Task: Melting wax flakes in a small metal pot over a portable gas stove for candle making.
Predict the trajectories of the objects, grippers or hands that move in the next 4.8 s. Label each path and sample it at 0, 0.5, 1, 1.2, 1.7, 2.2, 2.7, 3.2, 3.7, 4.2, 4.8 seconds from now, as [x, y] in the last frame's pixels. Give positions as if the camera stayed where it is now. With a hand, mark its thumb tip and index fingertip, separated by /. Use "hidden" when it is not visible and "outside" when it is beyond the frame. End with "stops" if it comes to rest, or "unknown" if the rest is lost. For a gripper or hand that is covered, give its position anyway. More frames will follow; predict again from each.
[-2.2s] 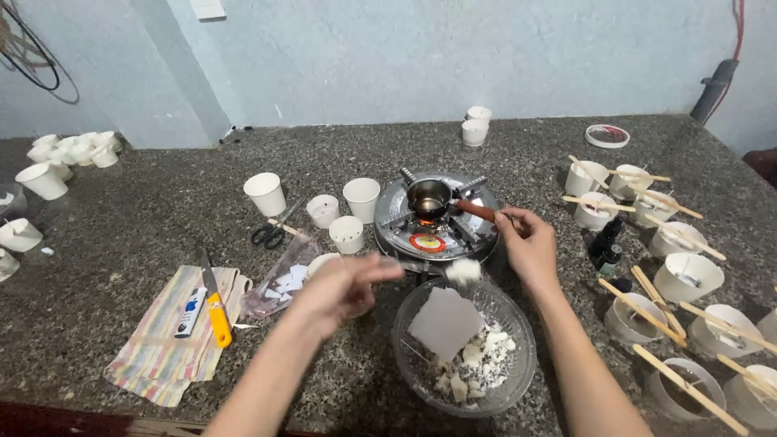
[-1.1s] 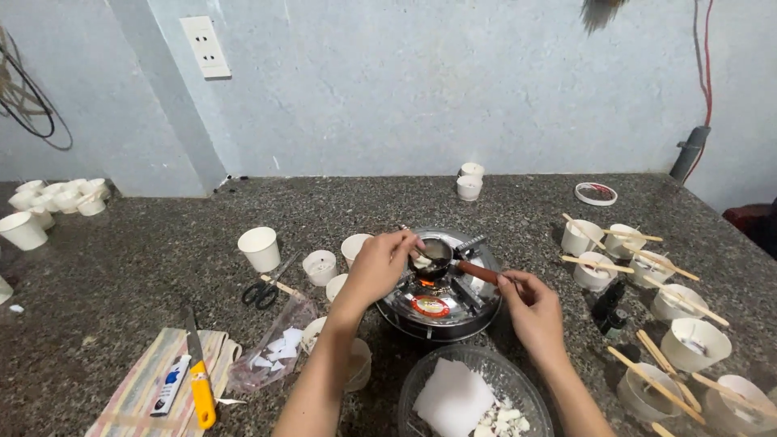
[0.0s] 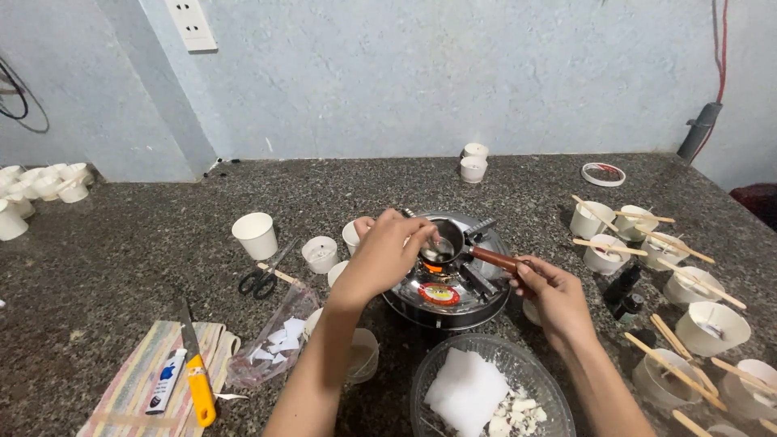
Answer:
small metal spoon: [435, 244] [431, 246] [430, 244] [423, 234] [420, 239] [424, 239] [427, 249] [433, 247] [434, 243] [435, 237] [434, 235]

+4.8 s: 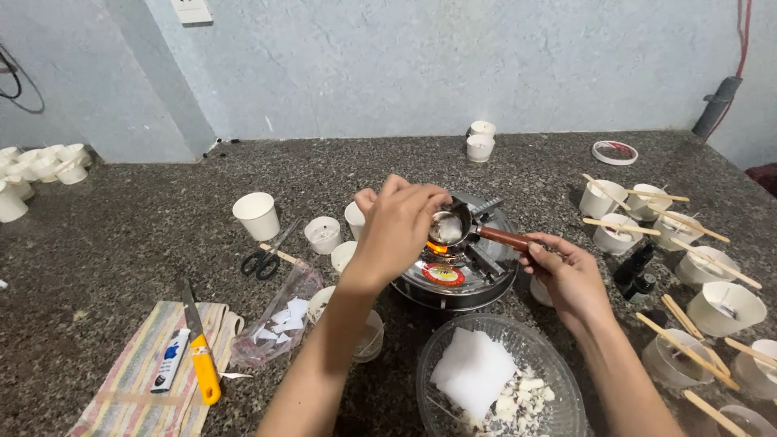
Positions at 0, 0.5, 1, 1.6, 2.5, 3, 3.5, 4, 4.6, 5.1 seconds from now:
small metal spoon: [443, 210] [438, 205] [431, 217] [430, 220] [444, 213] [439, 210] [440, 215] [436, 218] [441, 220] [438, 225]
left hand: [440, 197]/[446, 201] [435, 195]/[436, 196] [431, 203]/[432, 217] [436, 204]/[435, 218] [443, 200]/[449, 203] [433, 201]/[438, 204] [442, 208]/[445, 212] [437, 207]/[438, 210] [442, 210]/[447, 218] [441, 209]/[445, 224]

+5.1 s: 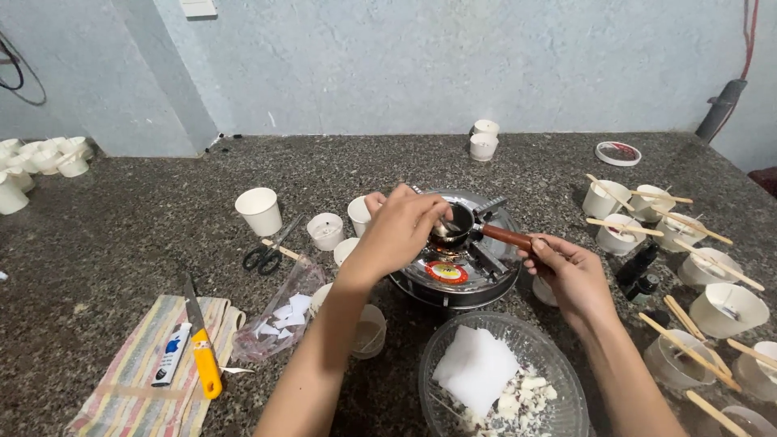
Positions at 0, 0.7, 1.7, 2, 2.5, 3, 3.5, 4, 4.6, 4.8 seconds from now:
small metal pot with wooden handle: [455, 223] [454, 225] [452, 212] [452, 212] [452, 209] [454, 208] [456, 209] [452, 229] [451, 258] [451, 258]
small metal spoon: [442, 222] [431, 204] [433, 200] [433, 207] [431, 188] [429, 190] [436, 207] [435, 215] [449, 236] [431, 232]
left hand: [445, 206]/[448, 221] [428, 194]/[430, 197] [428, 187]/[418, 195] [428, 189]/[419, 202] [422, 172]/[418, 186] [425, 179]/[415, 190] [431, 189]/[424, 201] [434, 191]/[424, 207] [447, 213]/[437, 227] [431, 207]/[421, 221]
right hand: [533, 240]/[528, 236] [534, 242]/[528, 238] [538, 239]/[539, 226] [538, 239]/[539, 225] [539, 239]/[541, 224] [543, 237]/[544, 221] [543, 238]/[545, 223] [544, 235]/[536, 228] [543, 236]/[530, 235] [542, 238]/[529, 240]

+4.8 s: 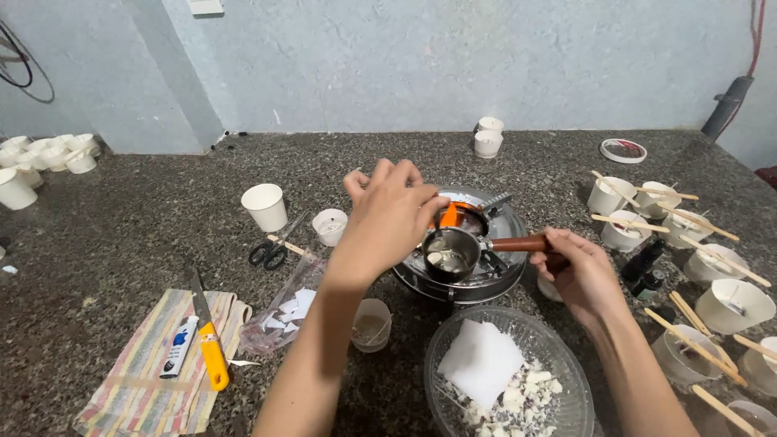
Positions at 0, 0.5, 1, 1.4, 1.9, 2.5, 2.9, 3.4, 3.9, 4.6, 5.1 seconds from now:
small metal pot with wooden handle: [456, 254] [456, 254] [457, 254] [458, 253] [460, 252] [472, 222] [468, 205] [460, 209] stops
small metal spoon: [437, 227] [434, 226] [433, 228] [436, 228] [431, 231] [439, 209] [442, 199] [429, 204] [433, 191] [450, 198] [447, 195]
left hand: [438, 202]/[427, 216] [443, 205]/[433, 221] [435, 204]/[425, 223] [437, 206]/[430, 221] [434, 206]/[428, 219] [439, 191]/[430, 203] [436, 189]/[432, 197] [424, 184]/[416, 193] [428, 176]/[420, 185] [444, 183]/[437, 191] [444, 180]/[435, 187]
right hand: [548, 234]/[535, 236] [538, 234]/[526, 246] [539, 233]/[525, 242] [543, 235]/[527, 246] [545, 231]/[530, 246] [571, 224]/[549, 227] [562, 228]/[542, 224] [551, 229]/[533, 225] stops

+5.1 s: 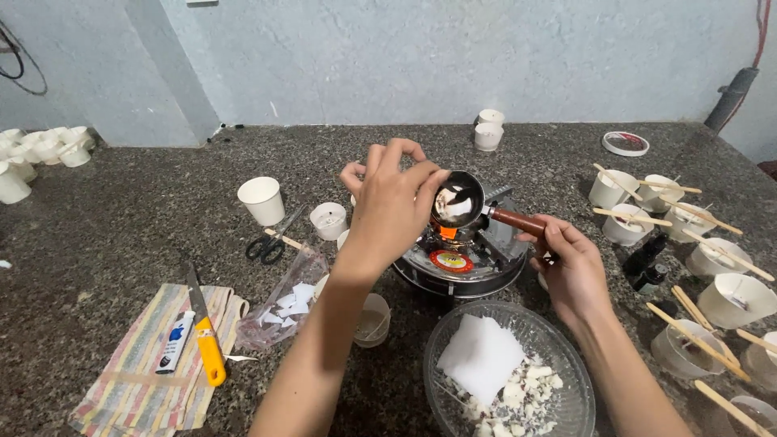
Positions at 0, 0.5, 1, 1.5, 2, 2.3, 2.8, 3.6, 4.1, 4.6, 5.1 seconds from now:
small metal pot with wooden handle: [461, 200] [462, 200] [464, 198] [466, 197] [466, 196] [467, 196] [464, 199] [465, 209] [463, 215] [464, 221] [463, 222]
small metal spoon: [446, 188] [434, 183] [433, 190] [414, 193] [427, 172] [419, 183] [416, 176] [444, 203] [430, 199] [432, 198] [450, 198]
left hand: [443, 172]/[434, 180] [432, 170]/[425, 179] [428, 171]/[424, 184] [394, 187]/[399, 210] [406, 157]/[407, 174] [403, 176]/[403, 192] [395, 162]/[401, 178] [442, 186]/[435, 199] [425, 182]/[421, 197] [424, 180]/[421, 191] [448, 185]/[442, 193]
right hand: [551, 223]/[533, 216] [554, 222]/[537, 213] [557, 223]/[540, 213] [559, 221]/[542, 213] [558, 219]/[542, 211] [560, 219]/[546, 211] [556, 219]/[538, 213] [560, 218]/[538, 217] [564, 218]/[539, 218] stops

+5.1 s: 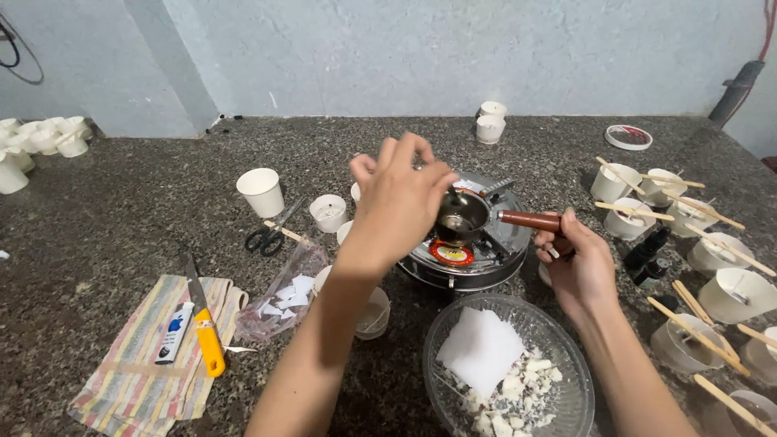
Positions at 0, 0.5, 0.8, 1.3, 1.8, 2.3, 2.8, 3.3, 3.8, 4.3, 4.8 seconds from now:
small metal pot with wooden handle: [465, 215] [468, 214] [473, 209] [475, 201] [475, 197] [471, 195] stops
small metal spoon: [453, 191] [459, 202] [471, 204] [471, 205] [463, 194] [454, 187] [451, 184] [445, 181] [438, 178] [450, 190] [450, 195]
left hand: [451, 177]/[445, 185] [459, 190]/[448, 197] [474, 190]/[469, 196] [472, 198]/[463, 201] [461, 181]/[453, 190] [450, 170]/[444, 183] [448, 166]/[441, 178] [442, 162]/[434, 174] [435, 158]/[430, 171] [448, 171]/[443, 184] [450, 178]/[438, 191]

